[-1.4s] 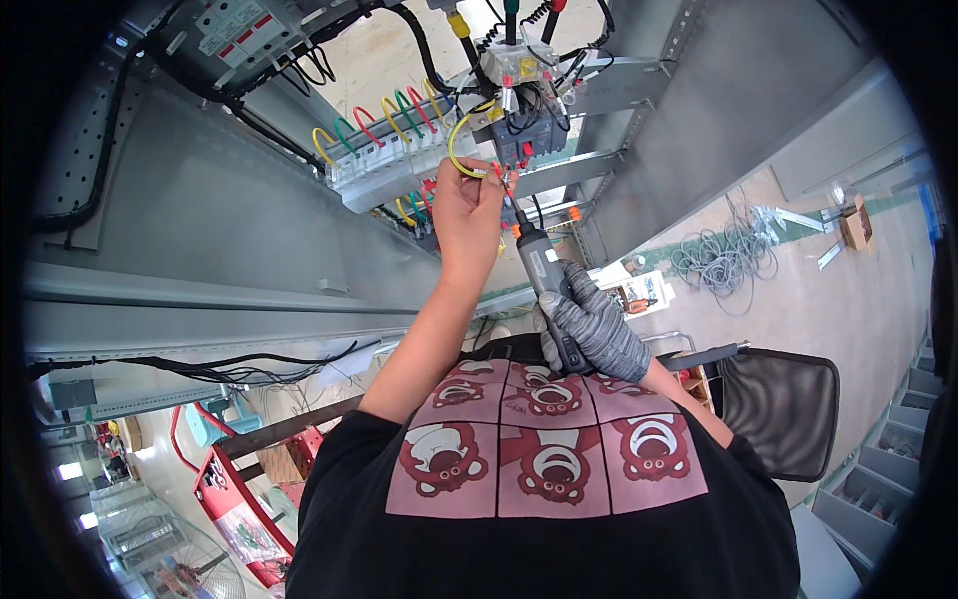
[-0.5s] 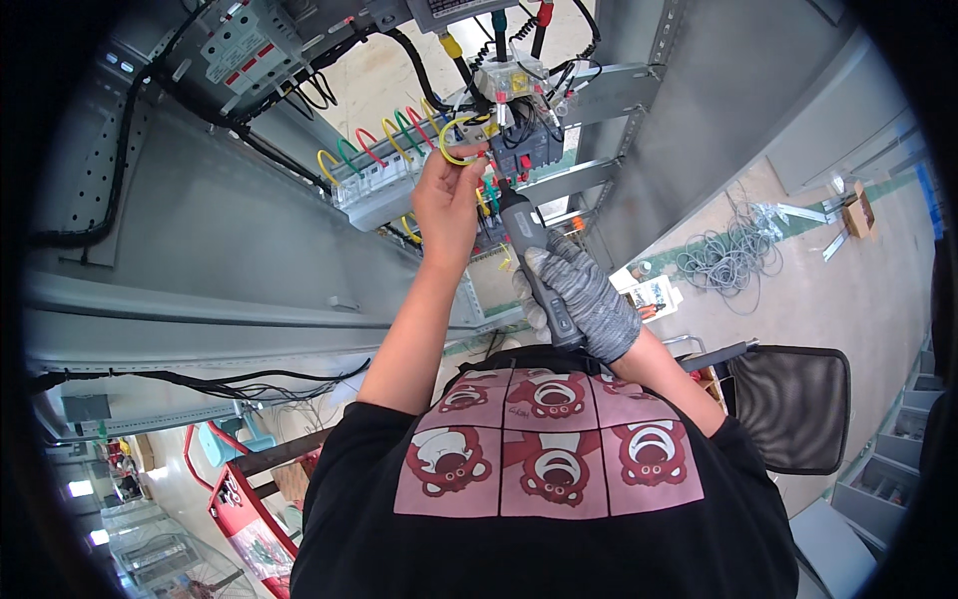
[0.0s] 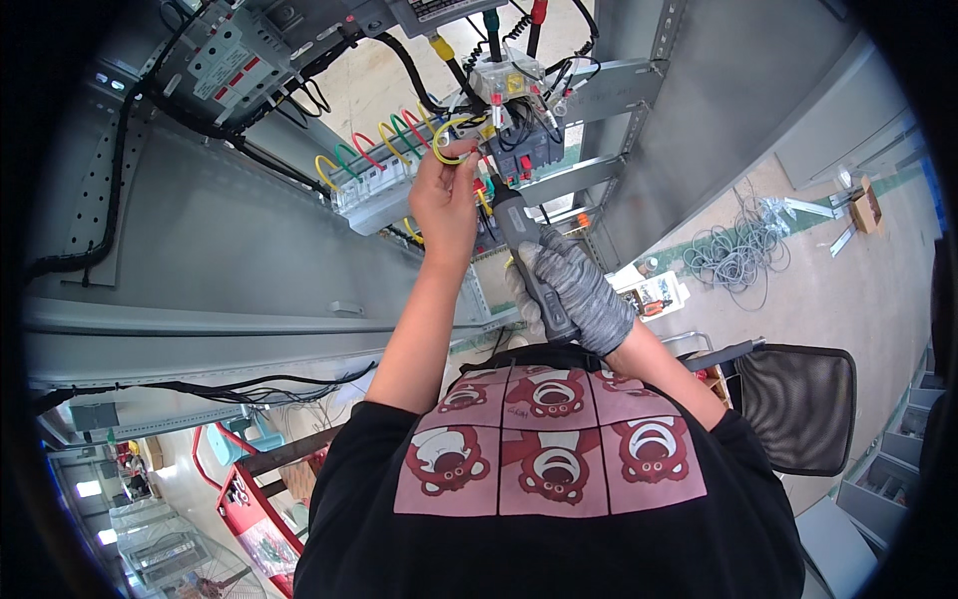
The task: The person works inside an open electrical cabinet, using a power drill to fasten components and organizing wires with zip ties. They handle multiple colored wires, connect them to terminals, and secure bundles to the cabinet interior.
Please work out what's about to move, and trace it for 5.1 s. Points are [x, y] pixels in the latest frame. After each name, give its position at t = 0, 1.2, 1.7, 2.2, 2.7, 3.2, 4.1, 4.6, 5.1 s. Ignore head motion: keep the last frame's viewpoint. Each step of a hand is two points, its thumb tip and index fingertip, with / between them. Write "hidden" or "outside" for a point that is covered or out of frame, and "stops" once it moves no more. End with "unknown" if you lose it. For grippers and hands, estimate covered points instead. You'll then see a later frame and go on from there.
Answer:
gray electric screwdriver: [528, 258] [510, 248] [512, 250] [507, 246] [512, 247] stops
looped yellow wire: [436, 142] [433, 137] [434, 129] [435, 126] [442, 130] [443, 121] [441, 119] [434, 117] [439, 130]
left hand: [472, 158]/[469, 150] [463, 149]/[459, 147] [463, 140]/[454, 139] [461, 141]/[452, 137] [458, 153]/[455, 128] [461, 144]/[463, 110] [455, 145]/[459, 98] [454, 141]/[455, 103] [450, 159]/[420, 119]
right hand: [525, 248]/[513, 251] [503, 245]/[497, 238] [517, 245]/[494, 247] [501, 257]/[497, 234] [505, 256]/[504, 221] [507, 247]/[503, 223] [503, 245]/[499, 221] [501, 242]/[496, 231] [509, 240]/[503, 226]

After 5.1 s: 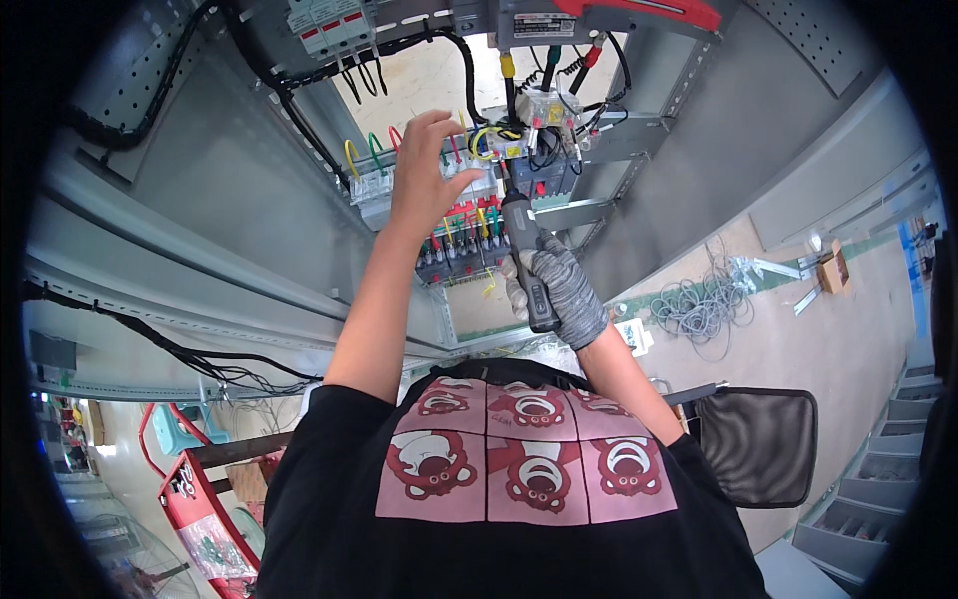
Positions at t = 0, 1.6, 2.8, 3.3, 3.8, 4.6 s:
gray electric screwdriver: [527, 255] [524, 254] [525, 249] [545, 340] [609, 463] [626, 464]
looped yellow wire: [474, 139] [486, 119] [492, 122] [474, 126] [497, 99] [497, 99]
left hand: [477, 169]/[461, 124] [497, 152]/[494, 107] [495, 152]/[480, 132] [494, 150]/[472, 114] [514, 251]/[513, 220] [597, 436]/[609, 428]
right hand: [522, 252]/[515, 240] [517, 251]/[513, 241] [515, 243]/[514, 246] [529, 349]/[541, 332] [601, 459]/[603, 462] [622, 460]/[624, 468]

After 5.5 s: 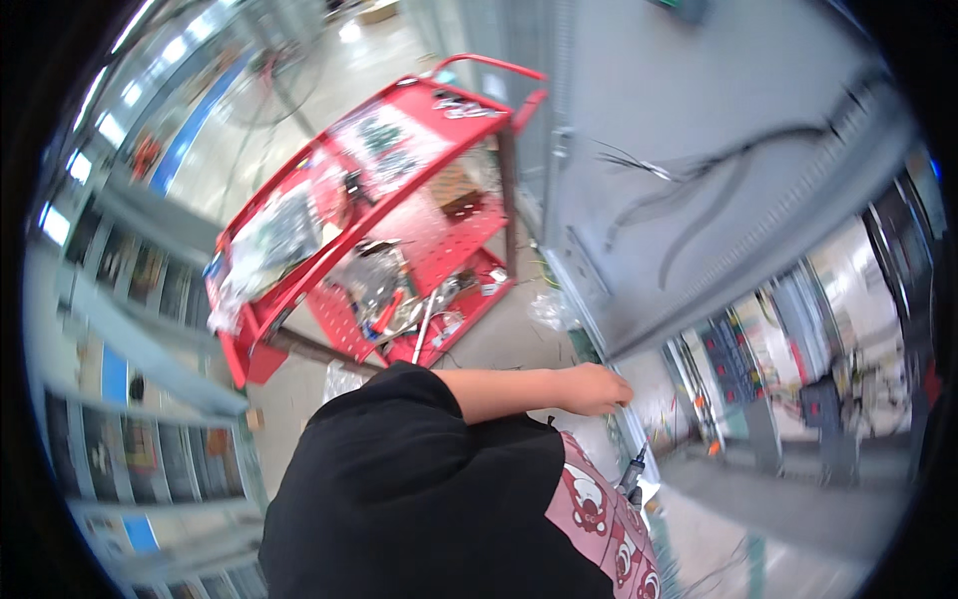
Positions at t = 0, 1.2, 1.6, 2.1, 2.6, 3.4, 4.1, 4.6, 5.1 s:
gray electric screwdriver: [630, 482] [621, 418] [609, 416] [593, 413] [623, 509] [713, 478] [810, 323] [807, 388] [822, 422]
left hand: [609, 412]/[619, 403] [515, 408]/[514, 401] [440, 360]/[447, 347] [226, 135]/[245, 91] [794, 328]/[807, 311] [800, 290]/[807, 286] [807, 290]/[808, 287] [804, 366]/[817, 356] [825, 388]/[830, 371]
right hand: [621, 457]/[628, 450] [591, 423]/[595, 408] [595, 429]/[600, 414] [579, 423]/[593, 413] [614, 504]/[624, 504] [708, 472]/[712, 474] [800, 309]/[812, 313] [798, 369]/[812, 376] [817, 402]/[831, 407]

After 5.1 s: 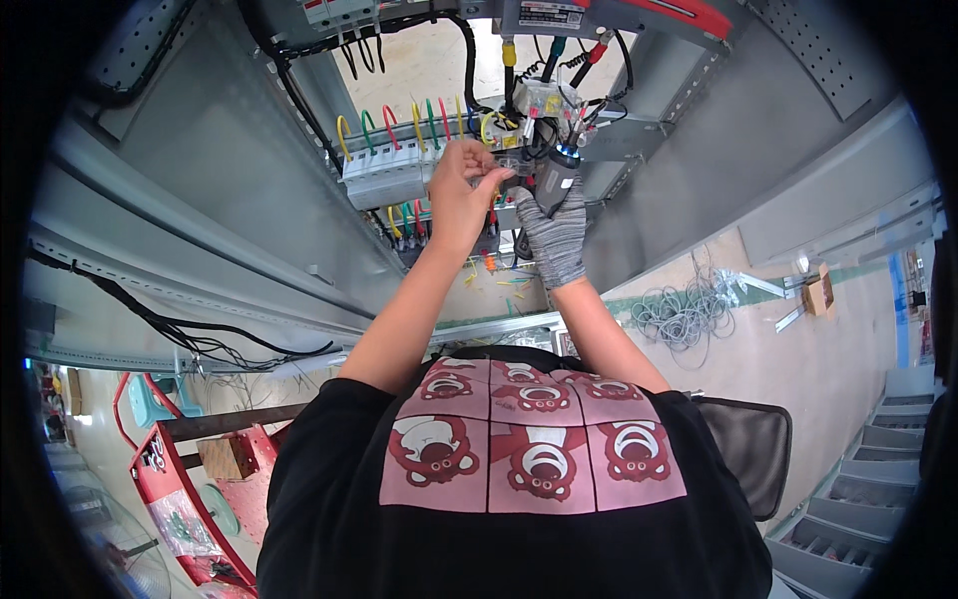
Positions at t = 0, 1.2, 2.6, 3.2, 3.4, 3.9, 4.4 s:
gray electric screwdriver: [551, 189] [578, 195] [574, 231] [545, 255] stops
left hand: [506, 171]/[487, 157] [511, 162]/[487, 158] [507, 158]/[484, 135] stops
right hand: [517, 192]/[540, 165] [556, 183]/[563, 164] [552, 227]/[562, 209] [543, 258]/[538, 245] [539, 254]/[534, 244] [540, 258]/[535, 247] [541, 252]/[528, 267]

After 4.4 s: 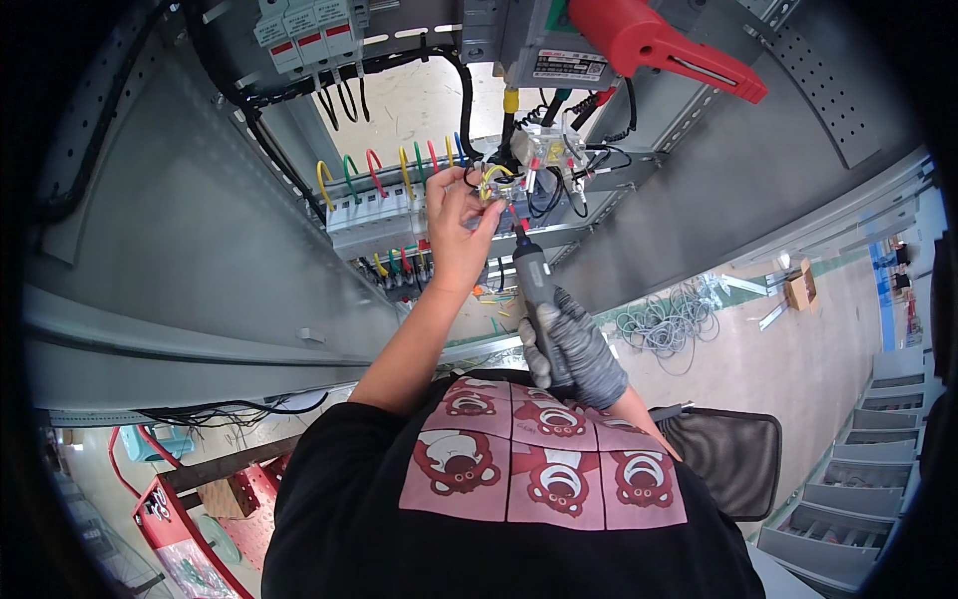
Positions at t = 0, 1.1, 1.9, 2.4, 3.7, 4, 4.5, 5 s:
gray electric screwdriver: [540, 305] [534, 304] [534, 295] [522, 301] [506, 298] [561, 385] [582, 500] [599, 511]
looped yellow wire: [488, 174] [489, 173] [483, 174] [482, 170] [444, 158] [452, 157] [453, 150] [455, 141]
white current transformer with clear cover: [501, 184] [503, 184] [497, 183] [493, 182] [450, 166] [458, 166] [466, 158] [476, 148]
left hand: [500, 204]/[481, 178] [501, 204]/[482, 191] [498, 203]/[480, 193] [496, 206]/[479, 197] [453, 196]/[441, 130] [464, 189]/[456, 127] [441, 190]/[437, 158] [463, 153]/[452, 143]
right hand: [543, 309]/[529, 321] [533, 314]/[527, 301] [526, 309]/[542, 259] [509, 314]/[520, 272] [493, 324]/[514, 259] [542, 400]/[565, 365] [568, 504]/[565, 487] [595, 510]/[591, 500]

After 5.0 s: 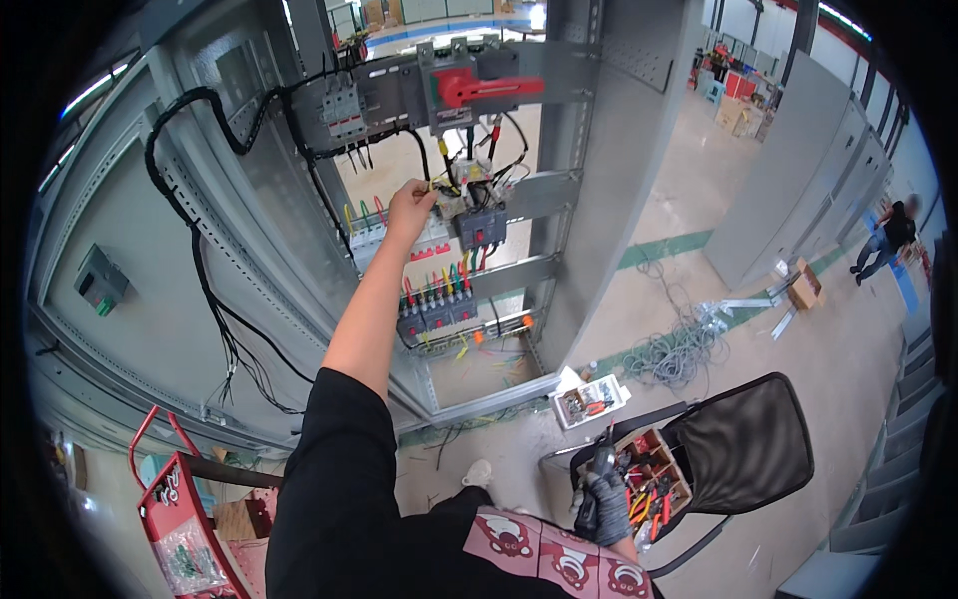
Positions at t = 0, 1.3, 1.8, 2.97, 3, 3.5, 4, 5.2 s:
gray electric screwdriver: [597, 479] [561, 391] [568, 405] [580, 422] [582, 422] [572, 418] [580, 433] [527, 468]
looped yellow wire: [431, 189] [456, 179] hidden hidden hidden hidden hidden [442, 196]
left hand: [437, 195]/[430, 191] [452, 186]/[447, 178] [466, 200]/[471, 189] [490, 201]/[483, 194] [491, 200]/[483, 193] [491, 187]/[487, 182] [498, 187]/[497, 188] [392, 438]/[387, 416]
right hand: [591, 475]/[588, 470] [540, 391]/[549, 393] [549, 401]/[556, 398] [569, 420]/[576, 413] [571, 421]/[577, 414] [559, 415]/[568, 411] [570, 425]/[576, 422] [519, 475]/[520, 465]

